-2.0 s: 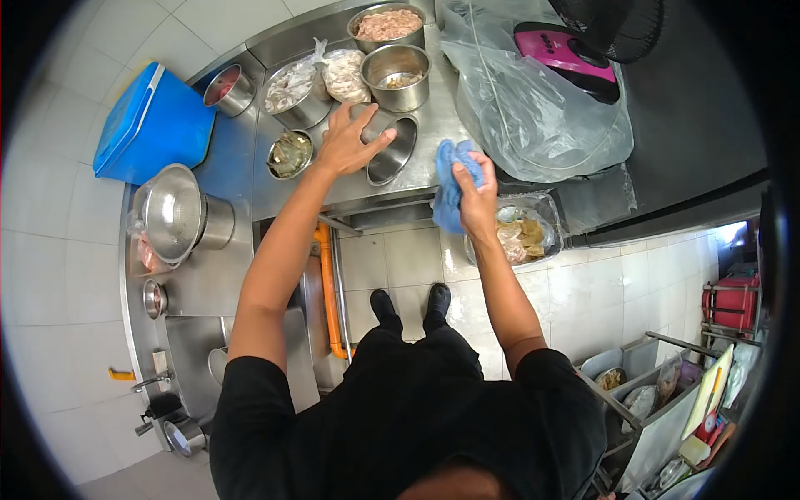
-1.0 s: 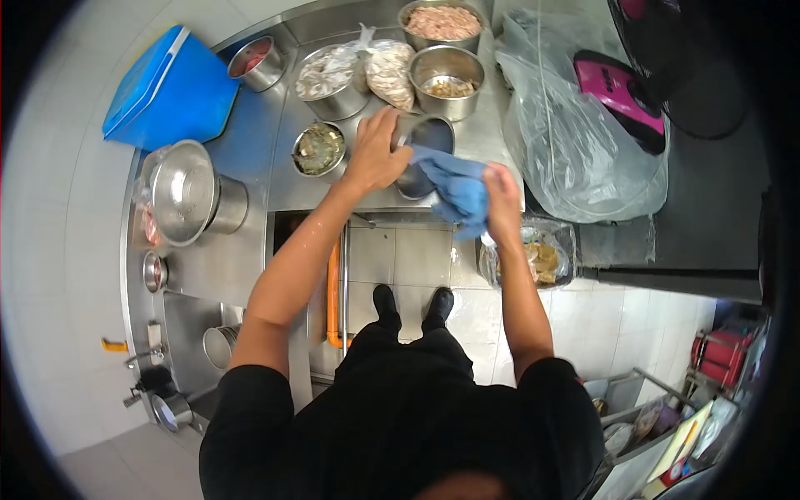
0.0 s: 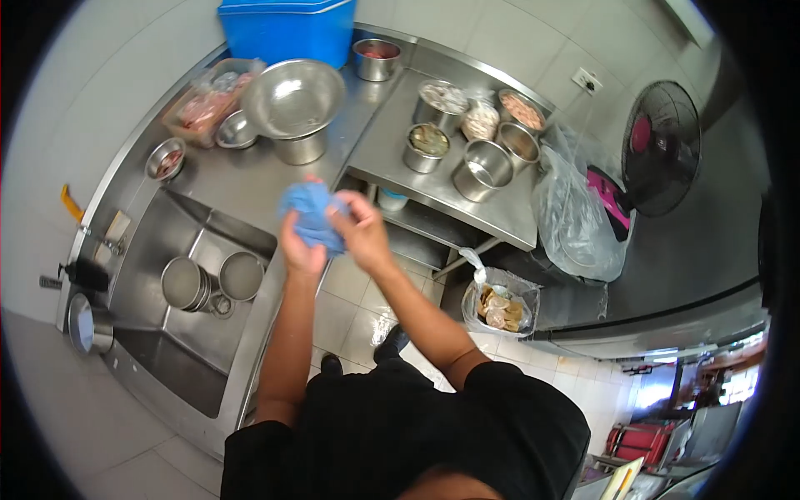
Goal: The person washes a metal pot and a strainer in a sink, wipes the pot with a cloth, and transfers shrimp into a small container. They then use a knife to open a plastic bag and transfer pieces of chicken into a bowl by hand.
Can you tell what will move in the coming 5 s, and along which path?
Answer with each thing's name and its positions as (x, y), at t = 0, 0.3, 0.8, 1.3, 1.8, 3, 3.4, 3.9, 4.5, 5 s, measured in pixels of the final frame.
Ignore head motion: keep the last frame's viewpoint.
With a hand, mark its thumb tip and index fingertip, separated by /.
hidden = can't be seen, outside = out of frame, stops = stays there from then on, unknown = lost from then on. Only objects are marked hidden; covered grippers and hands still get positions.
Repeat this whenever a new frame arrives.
stainless steel pot: (482, 170) (482, 170) (482, 170) (482, 170) (482, 170) (492, 174) (516, 187) (515, 185) (499, 176) (509, 188)
blue cloth: (314, 215) (230, 267) (162, 315) (135, 321) (156, 305) (539, 263) (517, 190) stops
left hand: (301, 210)/(308, 188) (220, 249)/(227, 241) (141, 315)/(158, 299) (115, 299)/(115, 289) (163, 298)/(161, 293) (489, 160)/(483, 162) (531, 175)/(530, 173) (529, 176)/(529, 174) (516, 182)/(520, 174) (534, 174)/(530, 175)
right hand: (332, 212)/(332, 200) (249, 243)/(216, 259) (165, 331)/(161, 326) (129, 314)/(127, 324) (173, 332)/(178, 335) (538, 266)/(531, 258) (505, 187)/(498, 181) (485, 183)/(481, 176) (498, 204)/(501, 194) (503, 197)/(502, 193)

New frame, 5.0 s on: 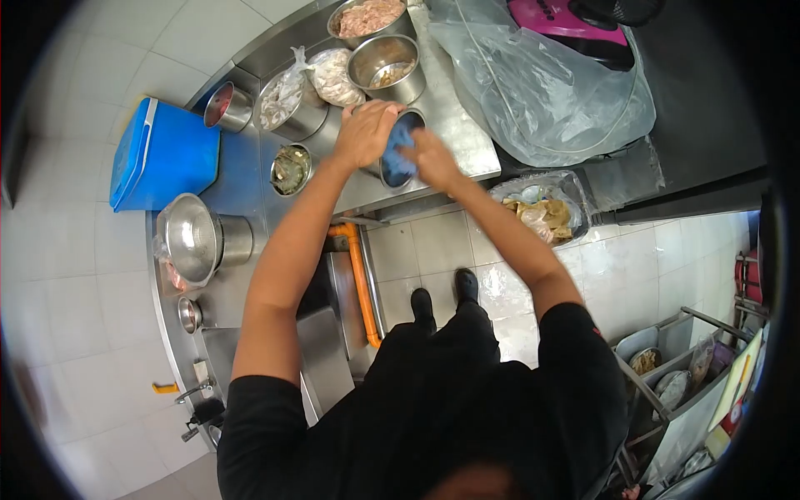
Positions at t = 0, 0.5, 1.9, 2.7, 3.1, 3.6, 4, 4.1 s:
stainless steel pot: (391, 145) (374, 142) (370, 143) (369, 137) (369, 137) (369, 137) (359, 121) (331, 126)
blue cloth: (400, 152) (400, 151) (445, 115) hidden hidden (449, 117) stops
clear plastic bag of chicken pieces: (334, 76) (334, 76) (334, 76) (328, 79) (317, 71) (260, 52) (319, 91) (335, 138)
left hand: (393, 113)/(401, 107) (382, 126)/(393, 118) (345, 164)/(345, 175) (309, 195)/(306, 186) (305, 181)/(298, 175) (339, 177)/(341, 180) (333, 141)/(346, 151) (298, 149)/(316, 158)
right hand: (400, 156)/(397, 151) (368, 153)/(362, 158) (431, 98)/(439, 78) (304, 43)/(311, 55) (289, 18)/(292, 34) outside/(251, 4) (268, 7)/(273, 22) (276, 62)/(294, 79)

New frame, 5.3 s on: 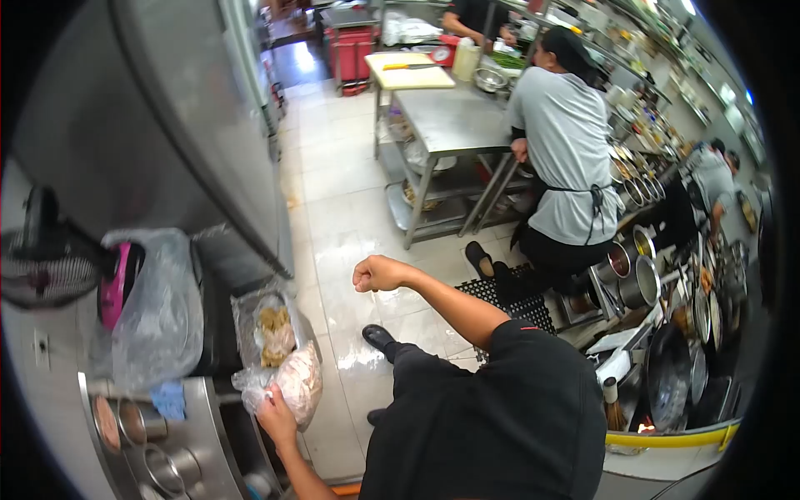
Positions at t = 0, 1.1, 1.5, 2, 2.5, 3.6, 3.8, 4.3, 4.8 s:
clear plastic bag of chicken pieces: (292, 382) (336, 183) (332, 184) (307, 265) (239, 441) (184, 459) stops
large knife with yellow handle: (411, 66) (416, 50) (413, 56) (342, 63) (235, 222) (158, 486) (164, 485) stops
left hand: (274, 388)/(277, 394) (327, 175)/(324, 191) (325, 177)/(327, 195) (296, 265)/(307, 283) (220, 448)/(240, 459) (156, 451)/(153, 452) (157, 452)/(156, 452) (157, 448)/(158, 450) (152, 458)/(153, 460)
right hand: (358, 289)/(359, 286) (382, 62)/(389, 67) (395, 69)/(399, 70) (345, 82)/(345, 76) (291, 232)/(290, 225) (208, 432)/(218, 428) (210, 436)/(219, 433) (208, 446)/(217, 443) (205, 457)/(213, 452)

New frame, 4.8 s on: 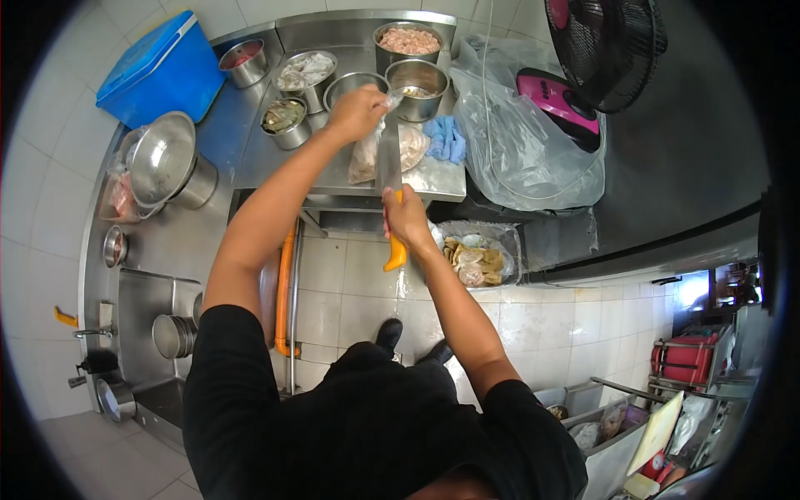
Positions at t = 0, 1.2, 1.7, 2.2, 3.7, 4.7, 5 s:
clear plastic bag of chicken pieces: (381, 151) (395, 194) (525, 322) (571, 347) (374, 283) (339, 42) (354, 55)
large knife with yellow handle: (391, 177) (614, 370) (662, 435) (666, 429) hidden hidden hidden
left hand: (389, 108)/(384, 107) (362, 119)/(364, 115) (559, 257)/(558, 261) (609, 298)/(601, 290) (317, 199)/(328, 212) (291, 32)/(330, 36) (320, 39)/(335, 42)
right hand: (387, 187)/(390, 198) (581, 379)/(596, 379) (645, 442)/(647, 443) (655, 435)/(657, 438) (413, 244)/(365, 251) (376, 39)/(364, 35) (395, 31)/(376, 38)

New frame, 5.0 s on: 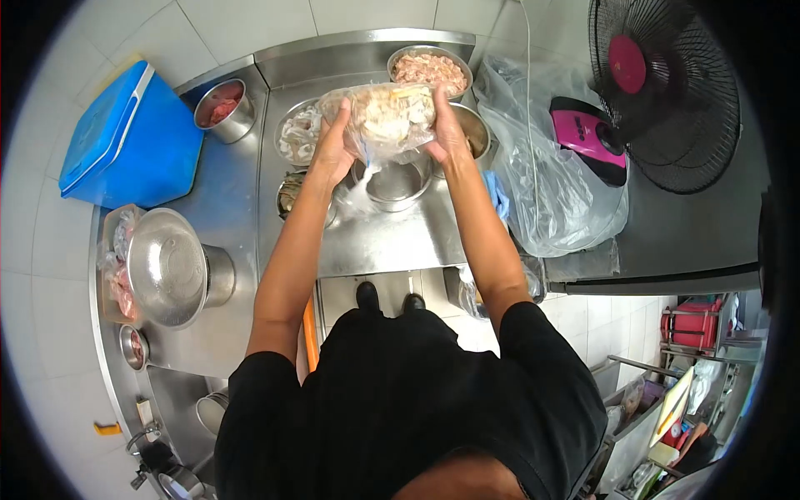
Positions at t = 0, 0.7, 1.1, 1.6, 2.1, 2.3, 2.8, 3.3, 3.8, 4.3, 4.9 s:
clear plastic bag of chicken pieces: (388, 119) (375, 141) (373, 146) (373, 152) (378, 148) (383, 147) (369, 143) (374, 144) (384, 147) (381, 140) (381, 136)
left hand: (343, 103)/(358, 99) (370, 138)/(334, 112) (367, 148)/(328, 121) (380, 166)/(335, 116) (382, 156)/(342, 108) (388, 165)/(355, 106) (366, 142)/(330, 108) (371, 146)/(337, 105) (390, 154)/(356, 106) (401, 180)/(354, 114) (392, 159)/(345, 117)
right hand: (440, 86)/(408, 88) (441, 110)/(415, 108) (434, 121)/(428, 129) (414, 129)/(422, 139) (414, 128)/(416, 139) (416, 123)/(418, 140) (415, 134)/(409, 124) (408, 145)/(400, 140) (414, 131)/(409, 141) (430, 124)/(420, 127) (405, 157)/(403, 124)

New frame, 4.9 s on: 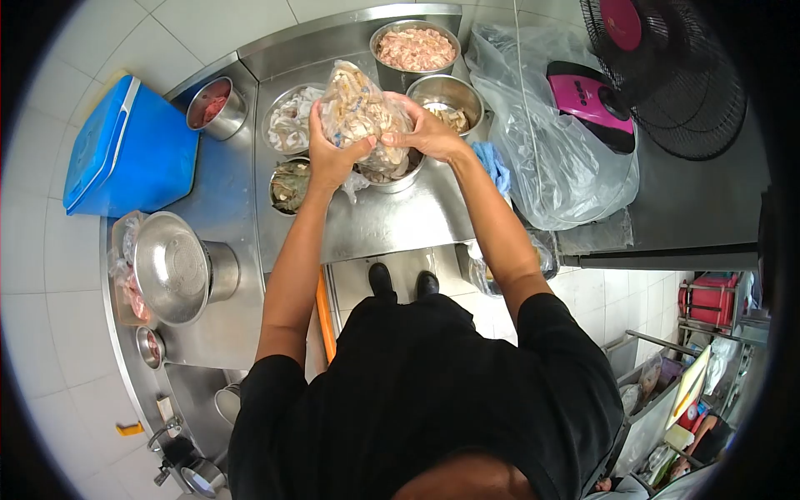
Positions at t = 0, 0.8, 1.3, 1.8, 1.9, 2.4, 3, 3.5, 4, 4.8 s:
left hand: (373, 138)/(324, 101) (357, 122)/(321, 101) (372, 127)/(331, 98) (383, 138)/(342, 105) (385, 143)/(345, 108) (388, 144)/(342, 105) (385, 143)/(344, 102) (389, 137)/(353, 104) (388, 148)/(349, 106) (385, 136)/(349, 106)
right hand: (387, 135)/(384, 101) (396, 107)/(385, 100) (398, 106)/(393, 96) (397, 108)/(395, 89) (390, 114)/(391, 89) (390, 110)/(389, 93) (398, 104)/(396, 84) (396, 99)/(393, 84) (398, 97)/(397, 83) (391, 105)/(394, 92)

